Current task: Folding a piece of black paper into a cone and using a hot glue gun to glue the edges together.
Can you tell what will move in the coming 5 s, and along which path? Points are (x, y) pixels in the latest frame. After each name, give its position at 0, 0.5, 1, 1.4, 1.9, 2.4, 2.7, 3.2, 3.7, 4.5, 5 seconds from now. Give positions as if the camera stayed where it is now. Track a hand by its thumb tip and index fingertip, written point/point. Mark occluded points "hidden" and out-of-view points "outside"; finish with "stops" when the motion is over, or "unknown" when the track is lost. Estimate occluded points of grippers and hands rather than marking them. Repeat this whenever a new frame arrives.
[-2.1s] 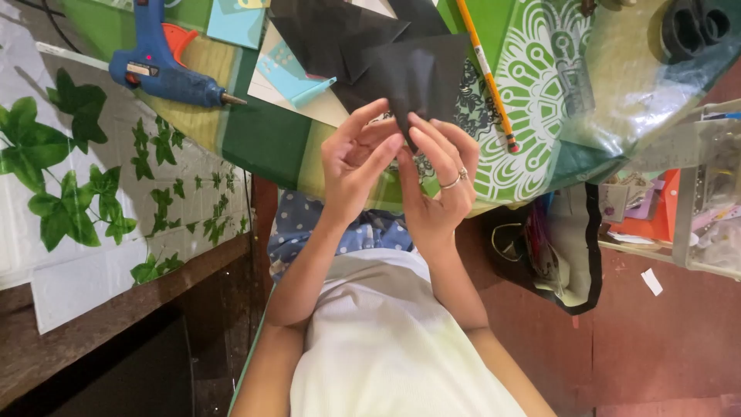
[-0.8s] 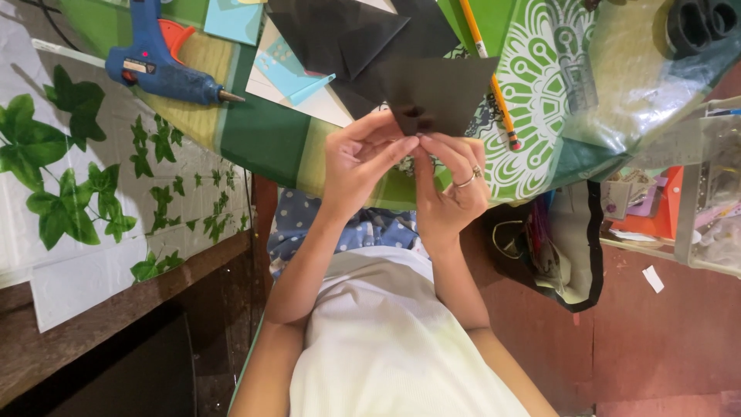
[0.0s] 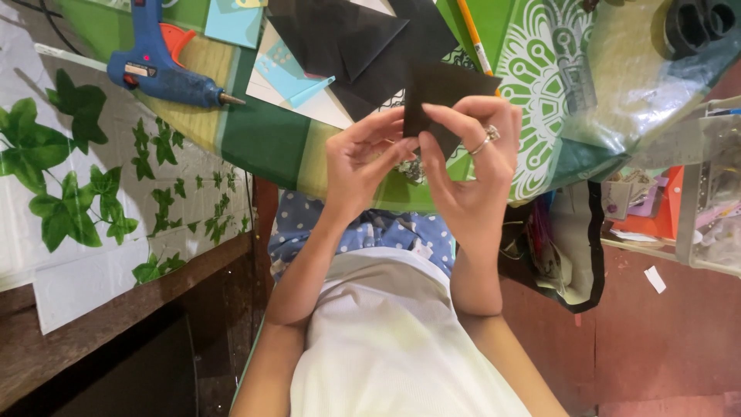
black paper sheet: (442, 95) (442, 102) (442, 98) (442, 93) (440, 93) (438, 92) (439, 87) (438, 92) (419, 103) (408, 109) (388, 111)
left hand: (419, 144)/(410, 108) (408, 139)/(407, 106) (419, 149)/(414, 102) (413, 143)/(416, 106) (422, 147)/(426, 122) (421, 147)/(426, 124) (415, 141)/(415, 112) (408, 139)/(411, 107) (390, 130)/(393, 132) (405, 136)/(397, 144) (401, 142)/(389, 141)
right hand: (426, 127)/(425, 103) (432, 122)/(440, 101) (439, 122)/(448, 100) (429, 124)/(440, 89) (435, 109)/(423, 106) (442, 108)/(430, 102) (421, 121)/(418, 108) (431, 115)/(425, 107) (399, 148)/(408, 131) (404, 150)/(411, 144) (408, 149)/(414, 149)

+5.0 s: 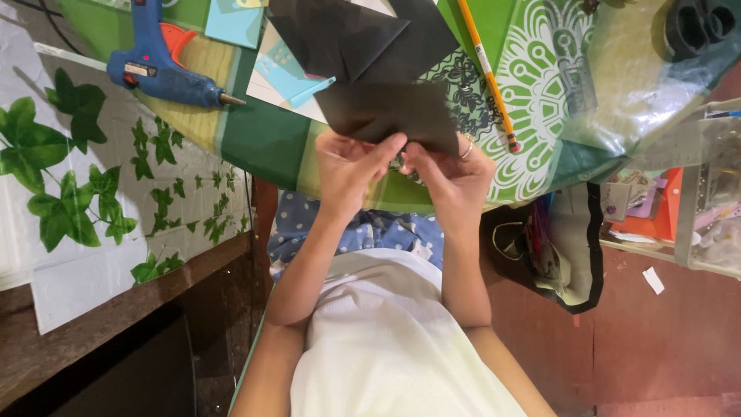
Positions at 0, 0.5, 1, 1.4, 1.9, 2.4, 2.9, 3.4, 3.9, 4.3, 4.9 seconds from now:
black paper sheet: (388, 112) (393, 110) (388, 110) (353, 111) (358, 111) (377, 115) (355, 119) (349, 120) (359, 137) (361, 129) (371, 103)
left hand: (401, 143)/(389, 142) (391, 127)/(400, 150) (385, 128)/(395, 155) (374, 124)/(398, 126) (384, 129)/(390, 132) (413, 147)/(404, 137) (394, 131)/(390, 142) (378, 120)/(393, 134) (410, 152)/(401, 151) (410, 144)/(404, 138) (404, 133)/(400, 127)
right hand: (408, 150)/(415, 150) (410, 145)/(417, 136) (412, 149)/(419, 145) (406, 147)/(412, 140) (415, 148)/(409, 145) (406, 155)/(410, 155) (417, 145)/(409, 148) (413, 142)/(415, 141) (414, 141)/(416, 138) (411, 143)/(416, 144) (417, 139)/(419, 135)

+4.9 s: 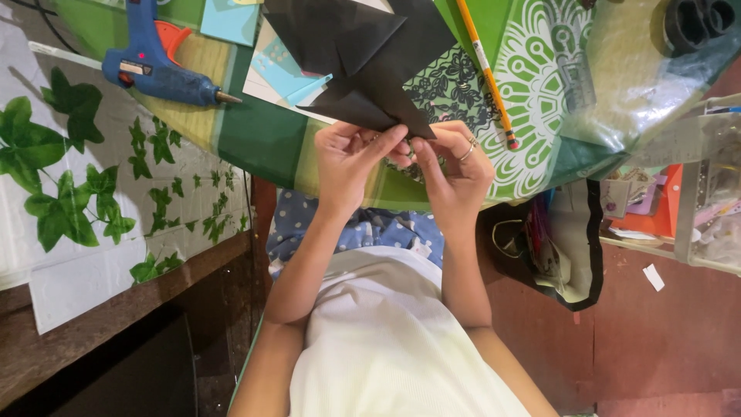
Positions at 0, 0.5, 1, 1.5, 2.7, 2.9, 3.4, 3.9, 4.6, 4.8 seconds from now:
black paper sheet: (368, 102) (365, 101) (372, 104) (372, 107) (361, 100) (367, 106) (359, 105) (363, 120) (360, 114) (362, 112)
left hand: (401, 132)/(397, 126) (399, 127)/(395, 122) (403, 133)/(399, 132) (406, 135)/(403, 136) (393, 139)/(396, 126) (407, 145)/(403, 132) (397, 136)/(395, 133) (406, 154)/(405, 147) (406, 144)/(402, 141) (412, 152)/(409, 139)
right hand: (414, 138)/(416, 134) (410, 140)/(413, 131) (413, 137)/(417, 136) (418, 137)/(419, 141) (406, 147)/(405, 142) (412, 150)/(417, 142) (403, 144)/(408, 142) (415, 146)/(415, 146) (399, 150)/(412, 142) (405, 147)/(412, 146)

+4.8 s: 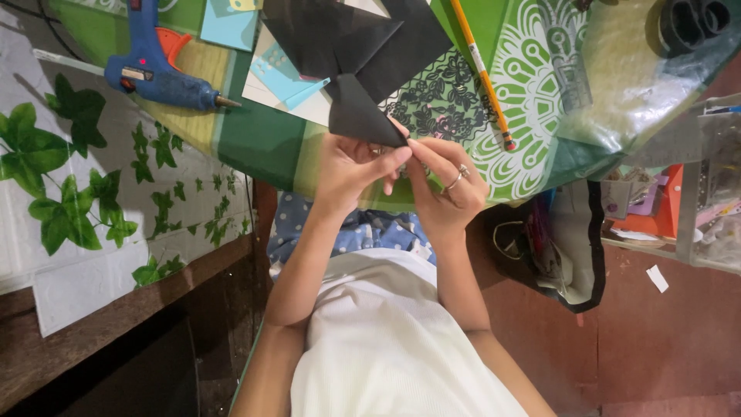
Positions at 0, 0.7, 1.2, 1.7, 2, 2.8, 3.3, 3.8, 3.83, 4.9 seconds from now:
black paper sheet: (359, 114) (355, 95) (375, 88) (427, 68) (432, 68) (396, 64) (409, 84) (427, 161) (429, 161) (433, 84)
left hand: (409, 153)/(406, 140) (404, 137)/(403, 135) (409, 142)/(406, 131) (406, 137)/(409, 123) (408, 140)/(414, 127) (406, 134)/(406, 128) (416, 146)/(414, 125) (406, 139)/(417, 127) (408, 140)/(418, 127) (416, 144)/(413, 125)
right hand: (402, 148)/(409, 146) (401, 145)/(409, 140) (405, 146)/(405, 142) (422, 142)/(421, 140) (424, 142)/(425, 141) (415, 143)/(414, 136) (410, 144)/(416, 137) (420, 145)/(418, 147) (421, 145)/(418, 146) (441, 110)/(449, 82)

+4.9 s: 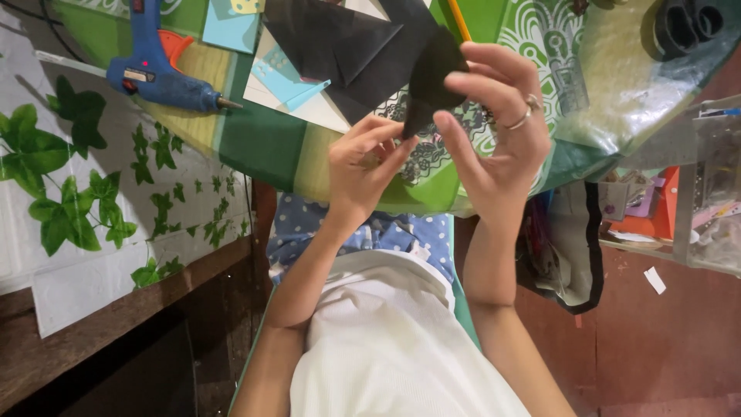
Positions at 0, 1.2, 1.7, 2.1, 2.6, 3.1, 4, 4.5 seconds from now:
black paper sheet: (432, 83) (456, 103) (438, 95) (440, 85) (441, 113) (445, 115) (453, 133) (447, 109)
left hand: (414, 143)/(412, 125) (421, 170)/(423, 145) (408, 161)/(420, 155) (402, 156)/(414, 140) (429, 178)/(429, 134) (424, 169)/(424, 130) (438, 193)/(444, 184) (427, 152)/(435, 155)
right hand: (440, 108)/(447, 81) (465, 79)/(468, 66) (439, 74)/(446, 55) (467, 87)/outside (431, 76)/(438, 80) (433, 93)/(447, 95) (443, 121)/(447, 110) (444, 114)/(444, 112)

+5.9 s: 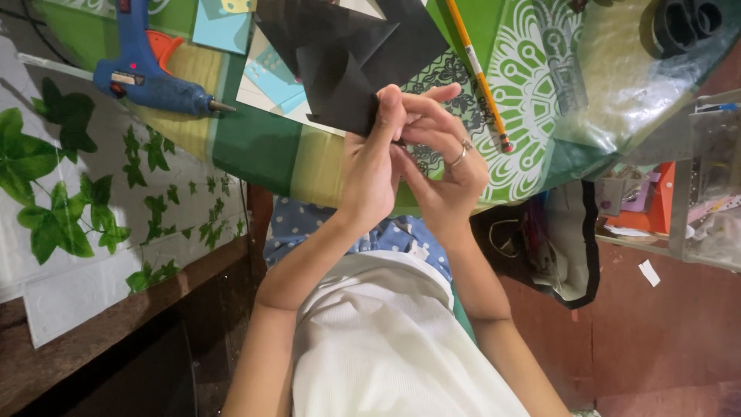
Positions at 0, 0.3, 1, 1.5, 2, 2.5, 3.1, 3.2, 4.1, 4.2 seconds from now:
black paper sheet: (342, 93) (401, 73) (383, 94) (377, 99) (377, 111) (382, 109) (394, 73) (402, 69) (418, 65) (413, 67)
left hand: (392, 99)/(441, 112) (420, 121)/(357, 30) (435, 140)/(427, 108) (433, 140)/(424, 111) (433, 135)/(430, 122) (437, 145)/(436, 125) (440, 139)/(432, 112) (445, 138)/(437, 112) (426, 130)/(422, 106) (425, 134)/(421, 111)
right hand: (409, 142)/(418, 128) (433, 136)/(448, 128) (434, 137)/(450, 129) (431, 142)/(443, 129) (423, 150)/(436, 139) (434, 143)/(447, 137) (439, 137)/(451, 135) (442, 133)/(453, 135) (431, 135)/(435, 121) (426, 136)/(430, 122)

